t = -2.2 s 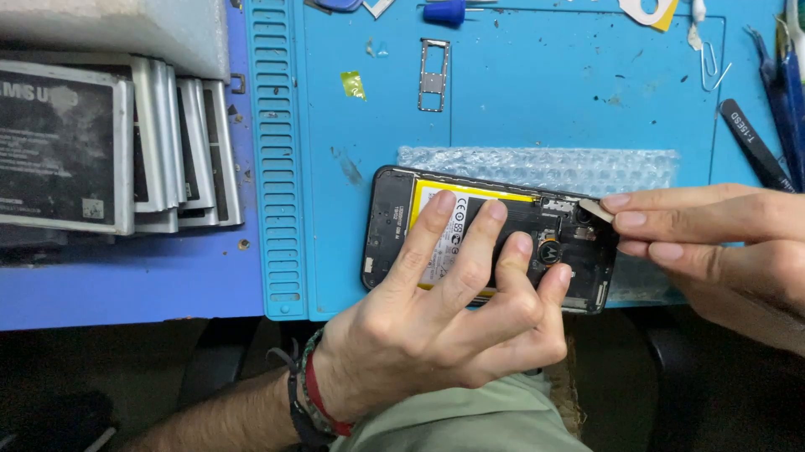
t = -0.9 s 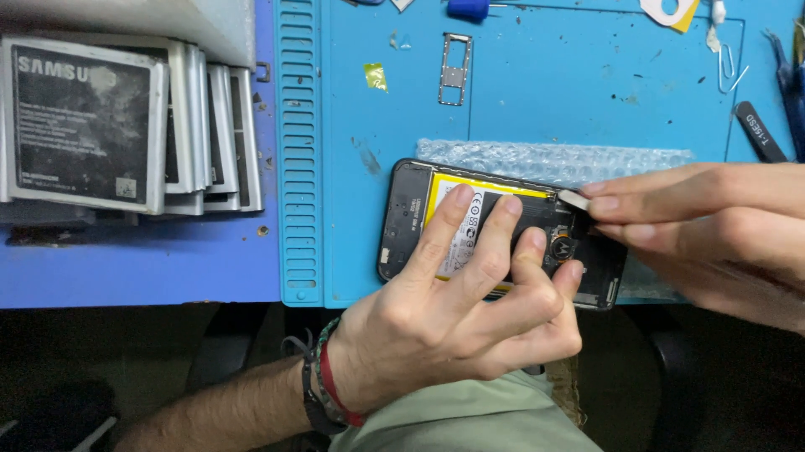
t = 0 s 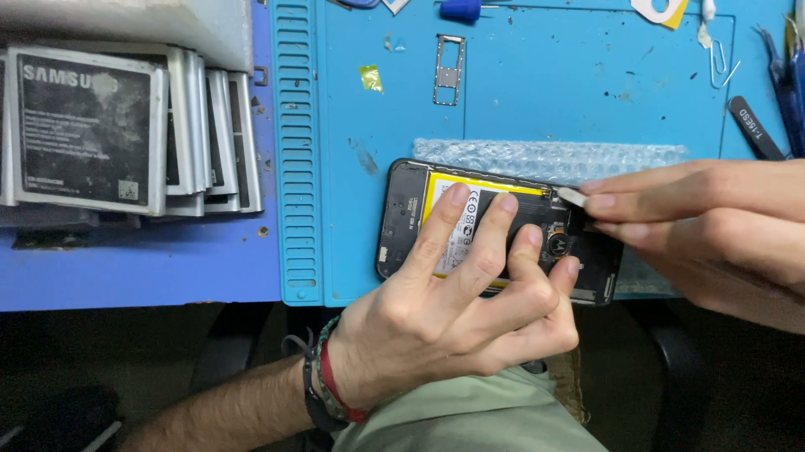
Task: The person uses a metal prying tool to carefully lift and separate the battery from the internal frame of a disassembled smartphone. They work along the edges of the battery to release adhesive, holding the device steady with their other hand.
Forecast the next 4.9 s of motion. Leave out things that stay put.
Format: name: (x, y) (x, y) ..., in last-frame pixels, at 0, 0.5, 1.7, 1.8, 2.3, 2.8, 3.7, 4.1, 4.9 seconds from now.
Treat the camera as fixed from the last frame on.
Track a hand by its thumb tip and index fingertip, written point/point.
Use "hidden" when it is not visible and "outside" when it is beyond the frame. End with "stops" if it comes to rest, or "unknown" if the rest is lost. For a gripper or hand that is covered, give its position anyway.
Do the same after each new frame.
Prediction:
metal prying tool: (574, 197) (557, 196) (674, 175) (680, 174) (697, 181) (623, 210) (589, 203) (621, 211) (587, 185)
left hand: (552, 267)/(559, 273) (559, 274)/(558, 273) (543, 256)/(564, 274) (551, 267)/(567, 272) (553, 267)/(571, 273) (556, 274)/(571, 274) (544, 262)/(559, 274) (535, 251)/(563, 275) (566, 277)/(548, 281)
right hand: (640, 288)/(614, 250) (619, 282)/(588, 240) unknown

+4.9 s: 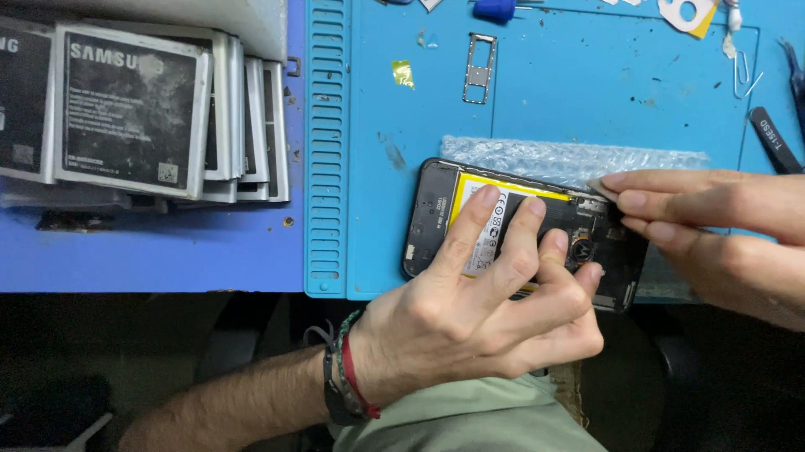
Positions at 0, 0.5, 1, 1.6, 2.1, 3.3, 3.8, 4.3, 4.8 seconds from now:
metal prying tool: (605, 191) (611, 208) (596, 202) (603, 207) (570, 201) (577, 197) (563, 198) (574, 199) (690, 135)
left hand: (590, 278)/(573, 281) (581, 276)/(580, 279) (590, 277)/(565, 282) (587, 276)/(564, 283) (587, 274)/(560, 283) (585, 275)/(565, 281) (586, 274)/(566, 280) (590, 274)/(569, 279) (560, 251)/(589, 277)
right hand: (673, 251)/(625, 221) (654, 255)/(630, 218) (658, 241)/(647, 247) (679, 252)/(652, 230) (658, 252)/(662, 266) (639, 252)/(632, 240) (648, 269)/(618, 244) (654, 267)/(625, 237) (722, 173)/(758, 174)

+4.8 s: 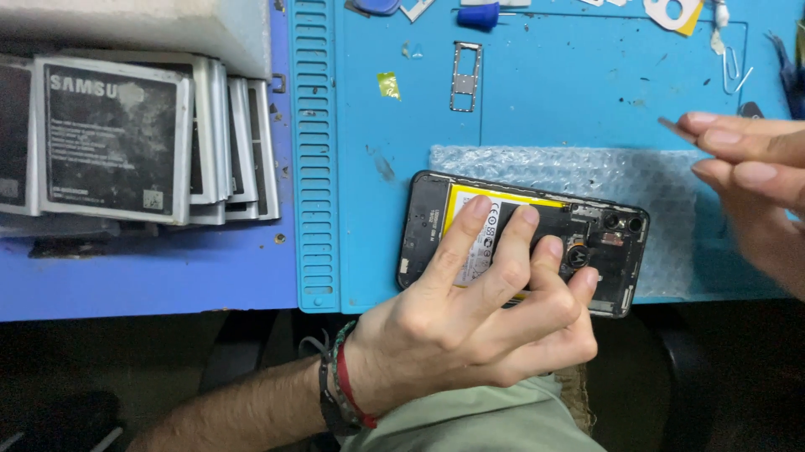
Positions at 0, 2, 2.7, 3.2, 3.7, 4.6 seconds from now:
metal prying tool: (679, 131) hidden (603, 208) (594, 204) (602, 205) (561, 195)
left hand: (551, 256)/(580, 282) (552, 254)/(579, 290) (554, 262)/(583, 286) (560, 270)/(580, 291) (566, 270)/(574, 290) (581, 278)/(552, 295)

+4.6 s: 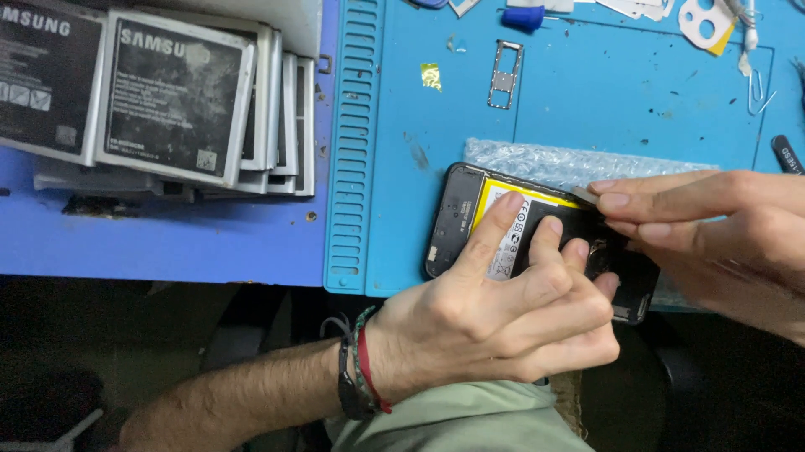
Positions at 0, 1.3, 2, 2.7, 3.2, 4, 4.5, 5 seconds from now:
metal prying tool: (586, 196) (575, 202) (596, 200) (587, 197) (584, 196) (570, 196) (584, 196) hidden
left hand: (608, 274)/(579, 289) (604, 274)/(577, 293) (603, 275)/(579, 295) (609, 274)/(580, 294) (610, 275)/(578, 295) (594, 263)/(579, 292) (586, 256)/(580, 296) (598, 271)/(590, 289)
right hand: (639, 257)/(653, 217) (657, 259)/(660, 261) (654, 252)/(687, 273) (643, 269)/(657, 260) (647, 258)/(668, 258) (632, 288)/(639, 250) (638, 269)/(653, 251) (733, 203)/(730, 194)

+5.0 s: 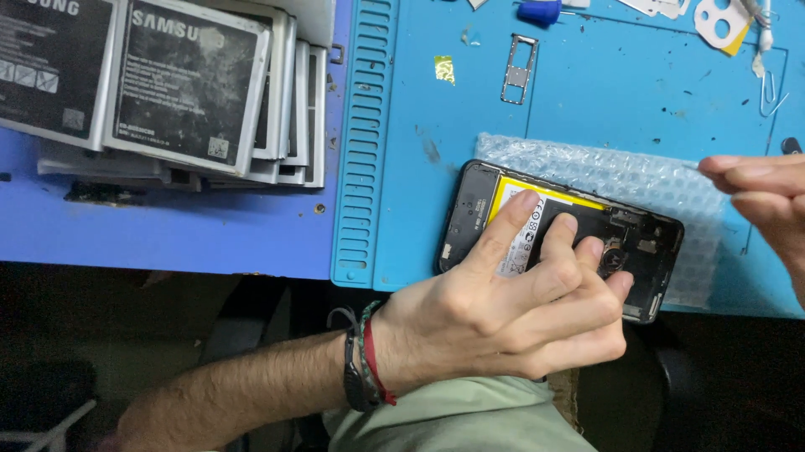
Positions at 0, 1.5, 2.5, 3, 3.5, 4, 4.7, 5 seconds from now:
metal prying tool: hidden (578, 193) (573, 190) (573, 192) (667, 196) (630, 197) stops
opened black smartphone with yellow-edged battery: (560, 241) (555, 238) (554, 237) (554, 239) (600, 237) stops
left hand: (606, 270)/(597, 288) (598, 261)/(595, 287) (593, 253)/(583, 292) (594, 248)/(585, 289) (629, 311)/(673, 303) (608, 252)/(607, 258) (613, 256)/(591, 261) (611, 253)/(594, 263)
right hand: (736, 205)/(734, 197) (644, 271)/(652, 244) (644, 264)/(648, 249) (639, 268)/(650, 248) (706, 220)/(689, 196) (684, 217)/(672, 235) (693, 254)/(697, 243) (688, 257)/(694, 242)

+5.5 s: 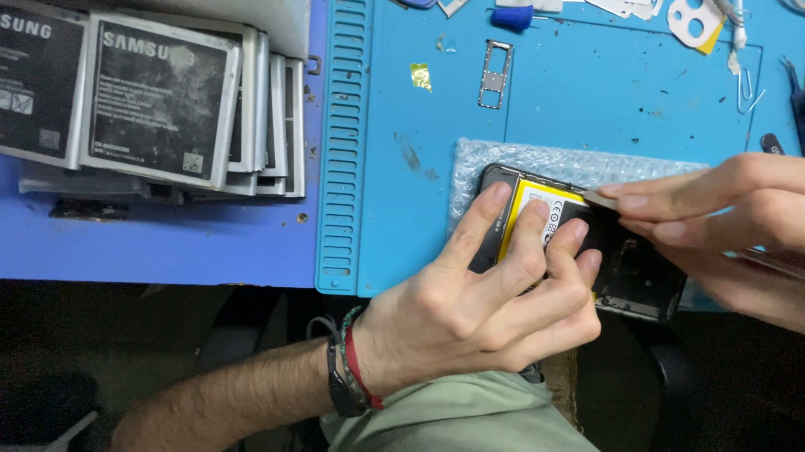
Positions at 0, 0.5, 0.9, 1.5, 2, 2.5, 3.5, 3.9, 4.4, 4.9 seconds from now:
metal prying tool: (601, 200) (588, 196) (606, 187) (610, 211) (576, 198) (591, 199) (765, 234) (775, 230) (654, 161) (802, 200)
left hand: (595, 258)/(572, 267) (596, 262)/(570, 267) (595, 264)/(571, 270) (588, 264)/(581, 271) (598, 267)/(574, 271) (598, 266)/(574, 270) (579, 266)/(586, 271) (568, 256)/(586, 271) (574, 267)/(586, 270) (583, 269)/(584, 273)
right hand: (653, 251)/(662, 243) (639, 258)/(652, 247) (644, 225)/(643, 219) (647, 248)/(642, 233) (620, 274)/(626, 251) (636, 268)/(645, 253) (628, 213)/(664, 224) (637, 216)/(648, 212) (682, 186)/(723, 183) (698, 181)/(695, 181)

